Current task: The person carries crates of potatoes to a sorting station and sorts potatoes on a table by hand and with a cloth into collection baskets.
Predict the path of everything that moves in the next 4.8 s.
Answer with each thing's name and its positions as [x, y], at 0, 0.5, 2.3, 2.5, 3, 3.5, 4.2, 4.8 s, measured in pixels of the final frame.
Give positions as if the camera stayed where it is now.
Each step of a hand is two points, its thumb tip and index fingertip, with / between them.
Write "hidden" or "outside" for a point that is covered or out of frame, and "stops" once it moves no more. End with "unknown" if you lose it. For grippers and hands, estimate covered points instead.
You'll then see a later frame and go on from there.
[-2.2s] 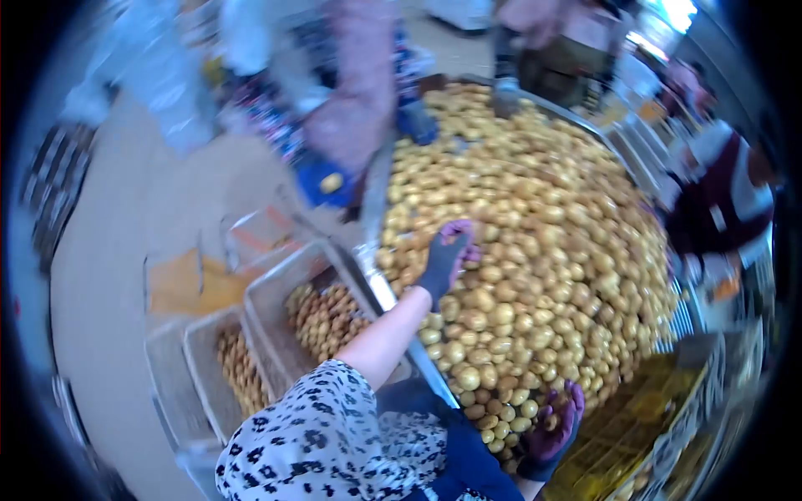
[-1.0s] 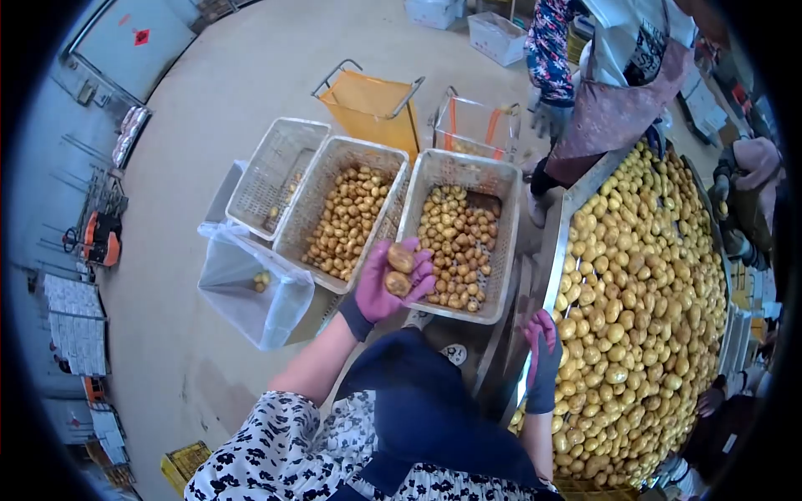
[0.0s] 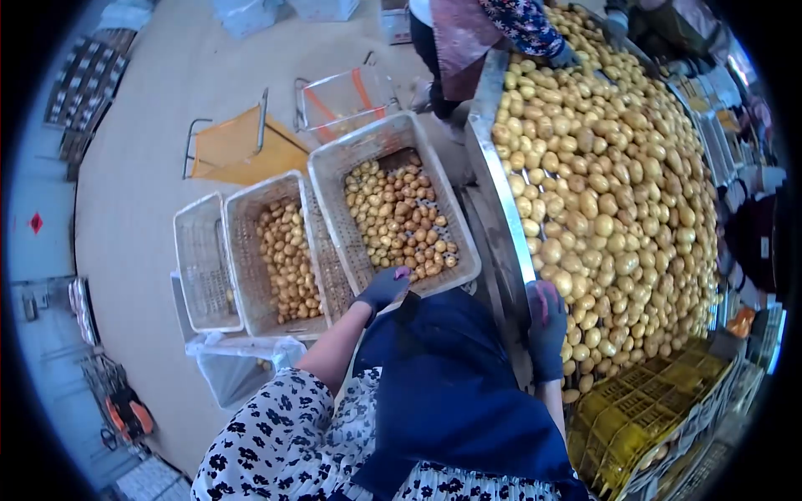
handful of brownish potatoes: hidden hidden hidden hidden hidden hidden [619, 152] [593, 199]
left hand: [406, 275]/[405, 274] [390, 280]/[392, 282] [300, 232]/[308, 235] [428, 188]/[427, 179] [608, 207]/[612, 183] [612, 169]/[618, 154] [620, 141]/[620, 139] [588, 169]/[611, 179]
right hand: [531, 305]/[536, 283] [518, 298]/[527, 271] [523, 299]/[533, 273] [532, 299]/[545, 279] [625, 238]/[637, 224] [651, 204]/[652, 196] [633, 195]/[636, 184] [673, 188]/[678, 179]

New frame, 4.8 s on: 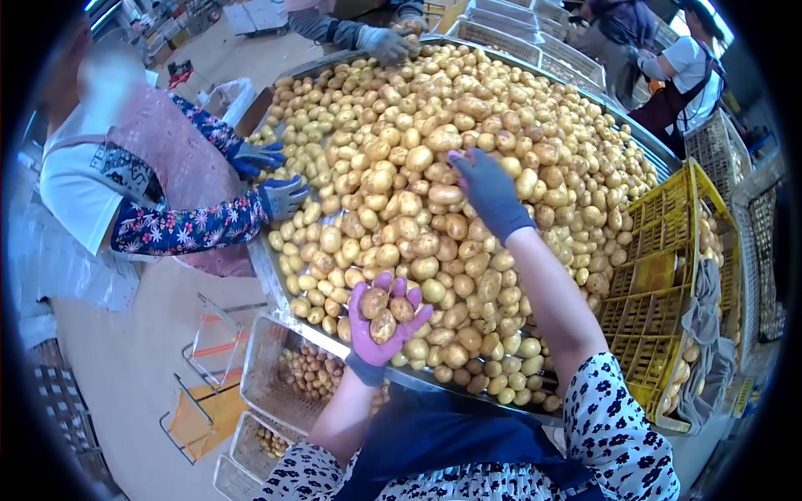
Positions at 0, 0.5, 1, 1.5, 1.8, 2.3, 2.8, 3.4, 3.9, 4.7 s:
handful of brownish potatoes: [383, 312] [333, 371] hidden hidden hidden hidden hidden hidden hidden hidden
handful of small yellow potatoes: hidden hidden hidden hidden hidden hidden [394, 331] [412, 343] [424, 334] [425, 341]
left hand: [358, 289]/[381, 278] [301, 355]/[320, 349] [318, 374]/[305, 360] [455, 275]/[454, 252] [426, 241]/[422, 217] [406, 276]/[414, 264] [388, 298]/[401, 297] [402, 313]/[425, 307] [403, 310]/[431, 309] [406, 316]/[434, 311]
right hand: [461, 175]/[456, 159] [451, 322]/[452, 288] [488, 325]/[485, 305] [463, 215]/[458, 207] [487, 161]/[483, 144] [457, 182]/[456, 169] [442, 277]/[440, 270] [442, 303]/[447, 285] [476, 267]/[477, 257] [532, 242]/[531, 241]

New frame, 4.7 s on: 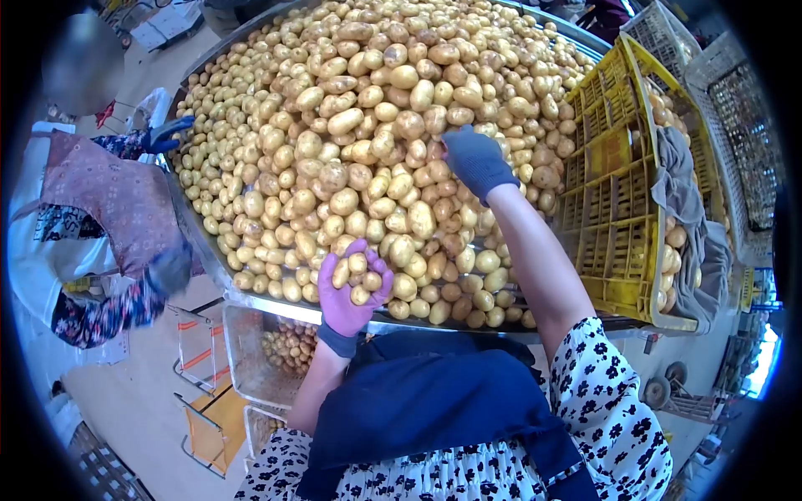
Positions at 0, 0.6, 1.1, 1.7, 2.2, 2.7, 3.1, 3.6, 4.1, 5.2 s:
handful of small yellow potatoes: [357, 277] [371, 270] [374, 253] [362, 252] [402, 226] [341, 248] [293, 266] [180, 360] hidden hidden
left hand: [330, 256]/[358, 243] [391, 274]/[382, 248] [400, 261]/[404, 236] [366, 251]/[372, 225] [362, 209]/[396, 191] [347, 206]/[360, 179] [260, 264]/[278, 243] [179, 367]/[180, 338] [240, 428]/[237, 421] [393, 214]/[387, 185]
right hand: [451, 145]/[451, 145] [438, 253]/[441, 252] [442, 250]/[446, 250] [436, 262]/[440, 252] [516, 156]/[516, 152] [372, 231]/[355, 195] [360, 71]/[353, 51] [384, 128]/[388, 89] [321, 327]/[295, 309] [699, 172]/[697, 158]

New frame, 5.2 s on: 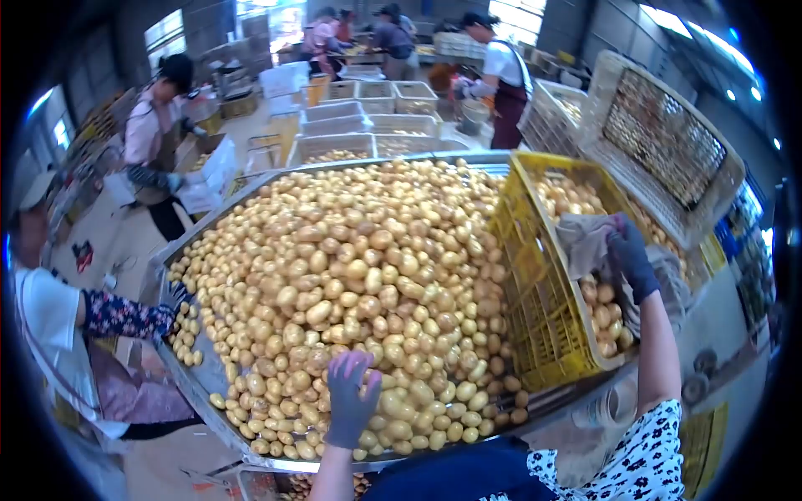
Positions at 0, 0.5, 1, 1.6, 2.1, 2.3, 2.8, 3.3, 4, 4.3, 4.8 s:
grey cloth: [608, 257] [413, 275] [308, 374] [351, 341] [352, 351] [326, 306] [350, 239] [353, 249] [351, 295] [343, 283] [337, 281]
left hand: [377, 377]/[367, 358] [298, 391]/[287, 362] [259, 427]/[246, 421] [274, 412]/[256, 385] [186, 403]/[180, 379] [149, 342]/[143, 326] [314, 224]/[305, 213] [312, 257]/[296, 243] [318, 312]/[299, 300] [285, 324]/[278, 315] [359, 330]/[355, 307]
right hand: [603, 234]/[599, 223] [225, 224]/[225, 221] [361, 340]/[346, 322] [474, 242]/[473, 228] [594, 209]/[599, 189] [570, 157]/[583, 137] [346, 202]/[348, 184] [351, 237]/[348, 218] [332, 301]/[319, 279] [387, 286]/[378, 268] [425, 274]/[427, 271]

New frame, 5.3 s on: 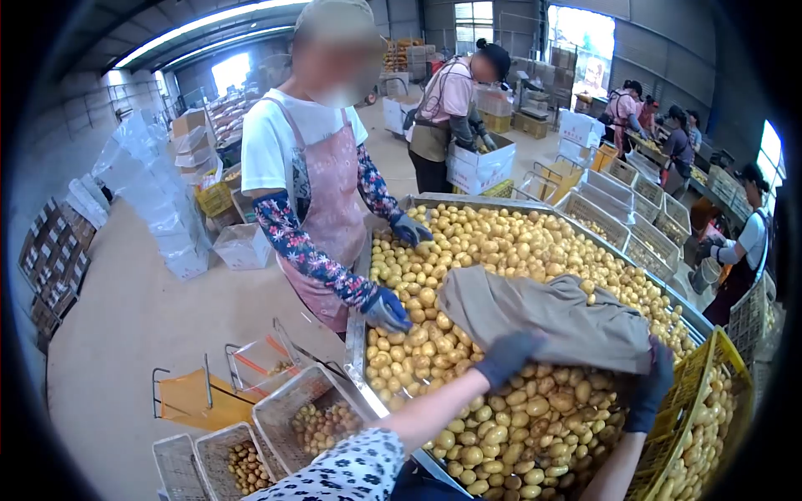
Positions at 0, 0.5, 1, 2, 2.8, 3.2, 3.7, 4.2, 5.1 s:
grey cloth: [551, 319] [511, 387] [511, 373] [509, 373] [456, 375] [490, 373] [515, 383] [575, 331] [554, 341]
single yellow potato: hidden hidden [580, 333] hidden [234, 380] hidden hidden hidden hidden
left hand: [534, 348]/[540, 340] [360, 400]/[366, 386] [492, 380]/[490, 347] [489, 406]/[489, 390] [252, 379]/[263, 370] [339, 353]/[344, 346] [479, 301]/[484, 285] [511, 222]/[506, 226] [570, 283]/[559, 269]
right hand: [650, 358]/[653, 339] [570, 488]/[577, 469] [536, 378]/[559, 358] [545, 269]/[545, 261] [500, 361]/[510, 332] [587, 355]/[587, 351] [593, 373]/[595, 370] [688, 305]/[692, 307] [583, 301]/[582, 298]

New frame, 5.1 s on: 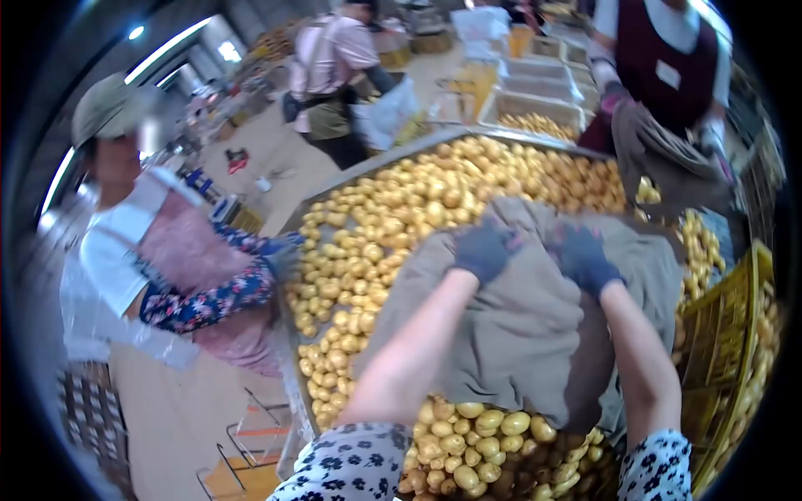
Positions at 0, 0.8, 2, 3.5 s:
grey cloth: [526, 319] [480, 334] [509, 354] [481, 398]
left hand: [519, 239]/[499, 219] [433, 284]/[421, 258] [403, 424]/[396, 405] [442, 471]/[425, 442]
right hand: [548, 257]/[547, 249] [441, 286]/[442, 256] [591, 403]/[601, 385] [491, 465]/[506, 440]

